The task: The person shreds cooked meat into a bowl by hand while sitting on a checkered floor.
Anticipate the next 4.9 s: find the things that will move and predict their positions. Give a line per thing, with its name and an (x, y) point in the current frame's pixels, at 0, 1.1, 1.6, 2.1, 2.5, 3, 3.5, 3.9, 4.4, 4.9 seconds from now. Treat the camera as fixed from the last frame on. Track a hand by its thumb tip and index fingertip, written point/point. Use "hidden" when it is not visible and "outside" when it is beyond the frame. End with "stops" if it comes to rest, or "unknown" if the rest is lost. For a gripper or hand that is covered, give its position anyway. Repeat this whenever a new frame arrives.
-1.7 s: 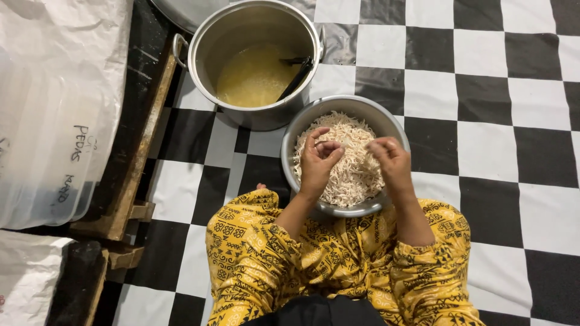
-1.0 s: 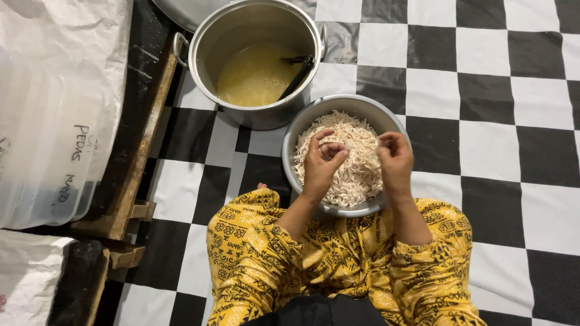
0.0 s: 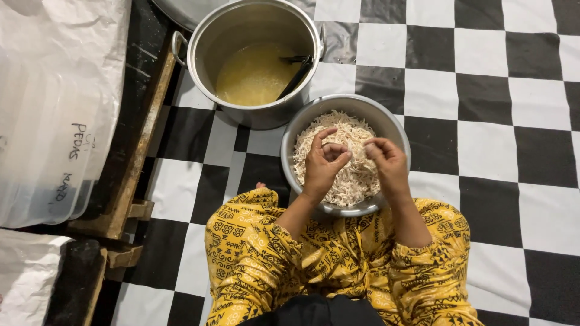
chunk of cooked chicken: hidden hidden hidden (358, 161) (374, 166) (374, 166) (374, 166) (374, 166) (374, 166) (382, 147)
left hand: (350, 156)/(335, 129) (352, 160)/(339, 130) (339, 159)/(340, 139) (342, 161)/(341, 156) (334, 146)/(337, 137) (343, 170)/(336, 170) (349, 147)/(345, 144) (346, 143)/(340, 141) (343, 146)/(352, 143) (350, 144)/(355, 135)
right hand: (368, 148)/(367, 142) (357, 158)/(361, 148) (368, 149)/(368, 143) (366, 168)/(366, 156) (387, 139)/(386, 131) (361, 137)/(360, 132) (353, 143)/(355, 122) (370, 128)/(369, 117) (391, 120)/(381, 114) (371, 157)/(382, 141)

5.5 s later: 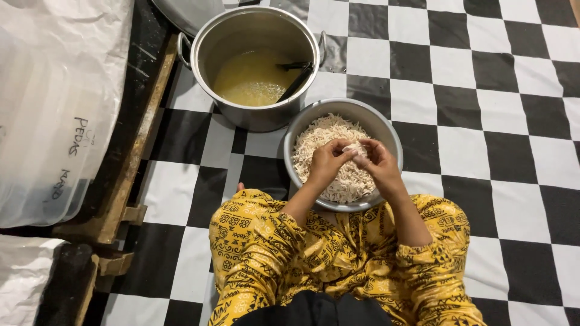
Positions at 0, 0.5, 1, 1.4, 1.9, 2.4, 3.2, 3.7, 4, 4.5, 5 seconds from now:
chunk of cooked chicken: (356, 149) (362, 153) (384, 151) (359, 188) stops
torn strip of cooked chicken: hidden hidden (342, 142) (349, 151) (350, 151) (351, 151) (353, 153) (353, 153) (348, 151) (355, 153) (356, 153)
left hand: (355, 154)/(351, 146) (348, 152)/(349, 152) (337, 144)/(338, 142) (349, 155)/(344, 146) (346, 152)/(340, 145) (354, 161)/(343, 143) (352, 156)/(341, 133) stops
right hand: (357, 157)/(361, 142) (363, 160)/(363, 142) (384, 160)/(380, 139) (353, 160)/(359, 149) (364, 157)/(364, 145) (359, 161)/(361, 147) (361, 157)/(361, 150) (361, 158)/(363, 145) (361, 154)/(363, 150) (361, 159)/(362, 145) (359, 160)/(362, 151)

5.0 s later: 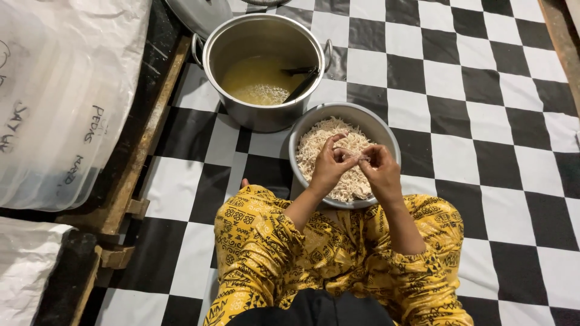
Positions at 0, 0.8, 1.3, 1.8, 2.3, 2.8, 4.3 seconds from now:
left hand: (356, 160)/(345, 136) (356, 158)/(344, 136) (354, 158)/(343, 134) (349, 150)/(346, 138) (350, 159)/(340, 133) (354, 160)/(343, 134) (355, 159)/(344, 132)
right hand: (360, 163)/(363, 154) (361, 161)/(364, 152) (356, 162)/(360, 154) (358, 158)/(359, 153) (357, 160)/(362, 151) (363, 160)/(368, 145) (373, 160)/(370, 150)

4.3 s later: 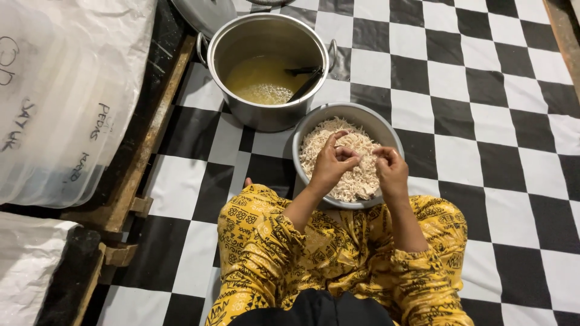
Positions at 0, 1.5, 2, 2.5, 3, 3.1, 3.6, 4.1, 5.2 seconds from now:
chunk of cooked chicken: (364, 191) (371, 175) (361, 168) (360, 155) (365, 151) (363, 152) (353, 155) (349, 151) (357, 158)
left hand: (358, 162)/(348, 134) (347, 159)/(350, 143) (352, 161)/(355, 151) (355, 166)/(356, 138) (359, 167)/(363, 141) (357, 164)/(357, 135) (347, 155)/(343, 133) (348, 151)/(346, 138) (356, 161)/(348, 139)
right hand: (376, 163)/(373, 153) (370, 160)/(375, 155) (361, 162)/(366, 155) (369, 150)/(373, 147) (369, 149)/(374, 145) (374, 147)/(379, 142) (363, 152)/(365, 144) (370, 153)/(371, 147) (363, 164)/(368, 152)

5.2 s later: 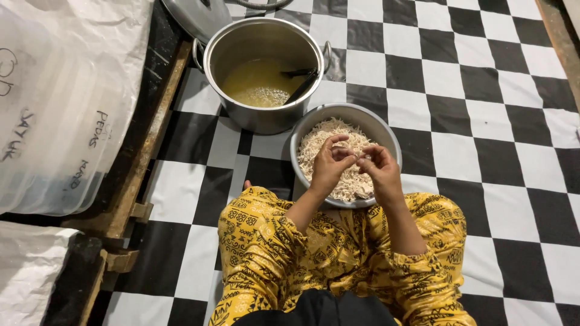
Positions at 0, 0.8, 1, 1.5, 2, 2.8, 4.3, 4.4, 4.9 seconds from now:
left hand: (355, 159)/(346, 138) (356, 163)/(345, 136) (357, 164)/(346, 137) (357, 165)/(351, 140) (366, 167)/(359, 159) (361, 155)/(359, 155) (366, 160)/(353, 140) stops
right hand: (363, 162)/(367, 150) (358, 165)/(361, 159) (369, 162)/(366, 155) (361, 165)/(360, 160) (367, 155)/(373, 150) (364, 158)/(368, 145) (368, 158)/(366, 149) (375, 156)/(371, 150) (366, 159)/(366, 150)

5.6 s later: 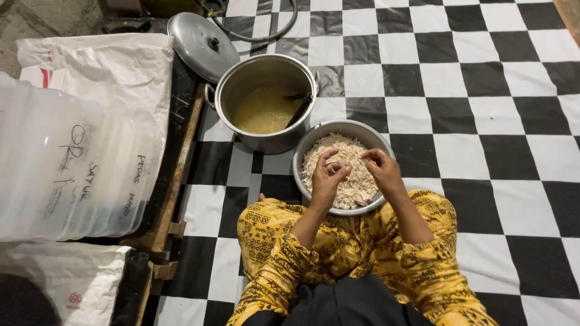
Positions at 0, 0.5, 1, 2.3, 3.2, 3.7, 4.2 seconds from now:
right hand: (365, 166)/(362, 159) (352, 172)/(353, 165) (351, 172)/(351, 165) (350, 175)/(350, 167) (351, 174)/(349, 168) (348, 172)/(348, 166) (343, 173)/(346, 165)

